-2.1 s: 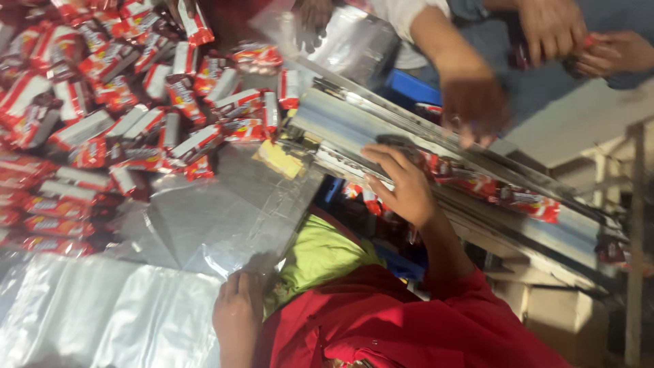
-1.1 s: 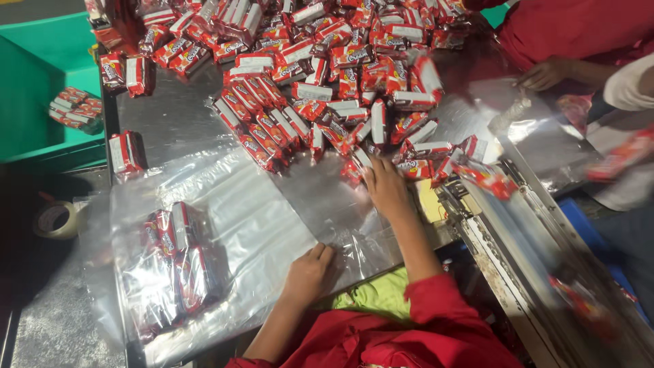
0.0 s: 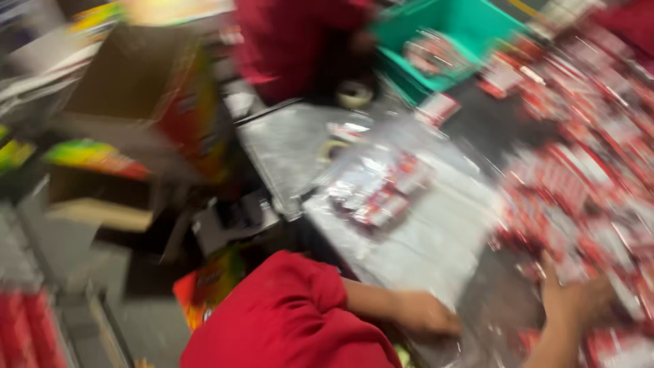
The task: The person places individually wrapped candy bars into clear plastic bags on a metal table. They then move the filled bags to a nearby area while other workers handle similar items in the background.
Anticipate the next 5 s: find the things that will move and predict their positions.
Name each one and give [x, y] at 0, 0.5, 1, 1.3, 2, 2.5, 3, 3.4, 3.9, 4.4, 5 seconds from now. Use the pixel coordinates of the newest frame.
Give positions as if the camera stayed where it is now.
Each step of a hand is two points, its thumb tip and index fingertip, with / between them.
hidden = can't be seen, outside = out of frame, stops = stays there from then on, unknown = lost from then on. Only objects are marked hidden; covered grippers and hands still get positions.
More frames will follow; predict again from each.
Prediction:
clear plastic bag: [496, 307] [496, 307] [496, 307] [496, 307] [496, 307] [496, 307] [496, 307] [496, 307] [496, 307] [515, 269] [497, 287]
pair of red wrapped candy bars: hidden hidden hidden outside [582, 337] [609, 330] hidden hidden hidden hidden hidden
left hand: [443, 327]/[458, 322] [429, 327]/[439, 317] [448, 335]/[459, 330] [450, 316]/[462, 302] [454, 319]/[461, 308] [455, 323]/[464, 312] [461, 329]/[470, 316] [460, 315]/[471, 310] [465, 324]/[487, 329] [479, 254]/[479, 246] [476, 274]/[492, 261]

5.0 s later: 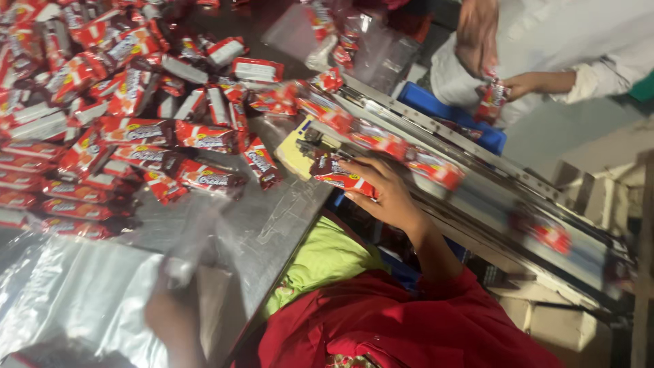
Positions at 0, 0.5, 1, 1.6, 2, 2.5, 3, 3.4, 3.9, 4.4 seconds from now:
clear plastic bag: [202, 250] [178, 231] [212, 221] [164, 262] [221, 236] [217, 217] [218, 216] [215, 218] [214, 229] [204, 236]
bunch of red wrapped candy bars: [345, 174] [367, 131] [329, 200] [194, 252] [239, 238] [226, 217] [227, 217] [223, 215] [223, 222] [195, 218]
pair of red wrapped candy bars: hidden hidden hidden hidden hidden hidden [378, 145] [338, 105] [268, 269] [211, 255]
left hand: [191, 271]/[174, 255] [187, 270]/[181, 269] [255, 250]/[243, 240] [215, 284]/[203, 278] [259, 286]/[239, 281] [261, 249]/[243, 261] [260, 249]/[242, 262] [256, 249]/[239, 261] [213, 261]/[214, 263] [266, 275]/[267, 263]
right hand: [348, 197]/[344, 165] [377, 156]/[380, 114] [334, 225]/[335, 155] [235, 281]/[226, 272] [249, 254]/[246, 233] [377, 174]/[386, 142] [386, 158]/[396, 123] [341, 130]/[345, 93] [282, 264]/[272, 256] [249, 266]/[238, 225]

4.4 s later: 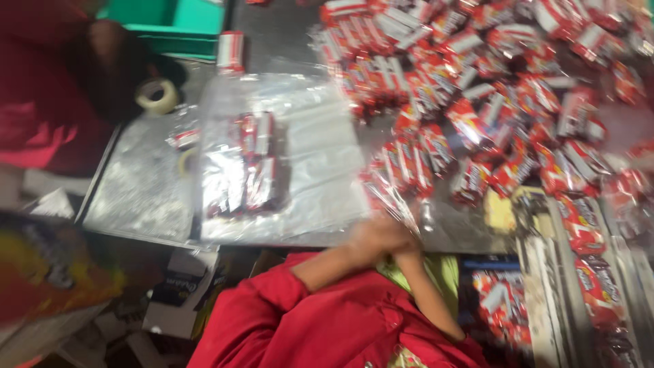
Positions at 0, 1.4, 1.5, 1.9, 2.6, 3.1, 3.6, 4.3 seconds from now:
clear plastic bag: [399, 182] [422, 194] [426, 192] [422, 189] [421, 198] [420, 199] [416, 196] [415, 193]
bunch of red wrapped candy bars: [409, 167] [439, 184] [440, 182] [435, 178] [436, 184] [436, 186] [432, 183] [432, 179]
pair of red wrapped candy bars: [380, 194] [401, 175] [400, 174] [398, 170] [396, 177] [396, 179] [393, 176] [393, 170]
stack of red wrapped candy bars: hidden hidden hidden [630, 281] [624, 142] [557, 121] [593, 212] [513, 214]
left hand: [400, 250]/[413, 246] [414, 227]/[411, 220] [414, 226]/[412, 218] [413, 225]/[411, 216] [410, 230]/[410, 216] [410, 230]/[410, 216] [408, 227]/[410, 211] [408, 222]/[407, 213]
right hand: [390, 230]/[416, 201] [574, 176]/[623, 162] [614, 227]/outside [595, 269]/[631, 261] [590, 158]/[647, 142] [523, 134]/[565, 101] [554, 213]/[623, 211] [482, 226]/[546, 214]

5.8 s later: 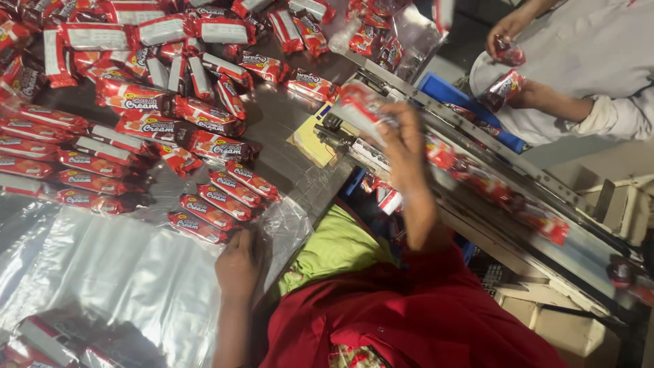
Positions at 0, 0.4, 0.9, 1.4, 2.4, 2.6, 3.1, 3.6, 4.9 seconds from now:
clear plastic bag: [237, 210] [240, 215] [235, 210] [243, 210] [242, 210] [232, 207] [222, 213] [230, 195] [231, 192]
bunch of red wrapped candy bars: [238, 190] [238, 195] [235, 192] [239, 191] [242, 192] [232, 190] [216, 193] [209, 177] [219, 171]
pair of red wrapped candy bars: [202, 220] [205, 224] [201, 222] [206, 221] [208, 221] [205, 217] [188, 226] [197, 214] [202, 211]
stack of red wrapped candy bars: [366, 114] [298, 61] [273, 132] [397, 117] [306, 84] [293, 204] [273, 214] [263, 200] [273, 201]
left hand: [262, 240]/[253, 237] [263, 242]/[254, 239] [263, 239]/[252, 236] [263, 238]/[256, 234] [265, 236]/[255, 233] [261, 234]/[252, 234] [262, 238]/[262, 229] [282, 238]/[263, 234] [284, 230]/[265, 231]
right hand: [379, 123]/[382, 101] [302, 79]/[305, 60] [282, 149]/[280, 114] [402, 141]/[416, 106] [329, 82]/[318, 77] [320, 177]/[304, 169] [285, 238]/[278, 193] [278, 215]/[278, 205] [276, 86]/[285, 33]

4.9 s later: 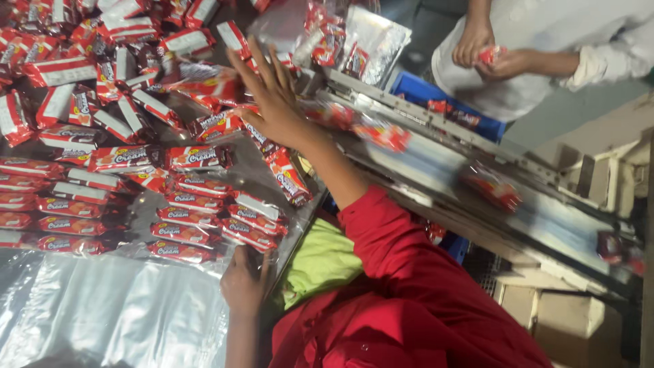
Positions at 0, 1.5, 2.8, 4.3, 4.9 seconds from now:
clear plastic bag: [209, 220] [189, 222] [121, 161] stops
bunch of red wrapped candy bars: [194, 201] [156, 204] [90, 138] stops
pair of red wrapped candy bars: [182, 243] [146, 242] [78, 170] stops
stack of red wrapped candy bars: [253, 222] [221, 220] [151, 163] stops
left hand: [269, 249]/[250, 253] [242, 279]/[235, 272] [211, 342]/[203, 330] [227, 301]/[222, 288] [235, 299]/[230, 281]
right hand: [238, 110]/[236, 58] [251, 255]/[251, 223] [258, 255]/[244, 239] [350, 177]/[372, 121] [225, 117]/[222, 83]

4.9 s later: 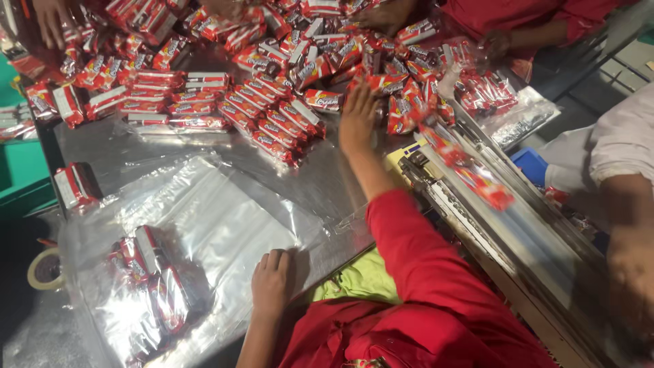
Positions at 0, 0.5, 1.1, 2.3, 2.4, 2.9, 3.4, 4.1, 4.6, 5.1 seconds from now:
clear plastic bag: [250, 220] [237, 221] [252, 221] [282, 198] [286, 191] [283, 189] [281, 186] [279, 197] [272, 206] [277, 217]
handful of red wrapped candy bars: hidden hidden hidden hidden hidden [467, 150] [414, 145] [496, 177] [311, 228] [309, 224]
left hand: [288, 267]/[291, 250] [277, 263]/[278, 250] [289, 252]/[281, 250] [324, 231]/[314, 225] [324, 230]/[313, 224] [320, 228]/[312, 224] [321, 226]/[312, 221] [321, 230]/[312, 227] [279, 223]/[282, 221] [281, 267]/[283, 259]
right hand: [345, 118]/[358, 91] [356, 213]/[350, 193] [383, 224]/[435, 180] [377, 104]/[390, 79] [374, 117]/[390, 86] [458, 167]/[478, 134] [424, 161]/[434, 135] [485, 202]/[512, 162] [323, 256]/[306, 225] [315, 232]/[314, 224]

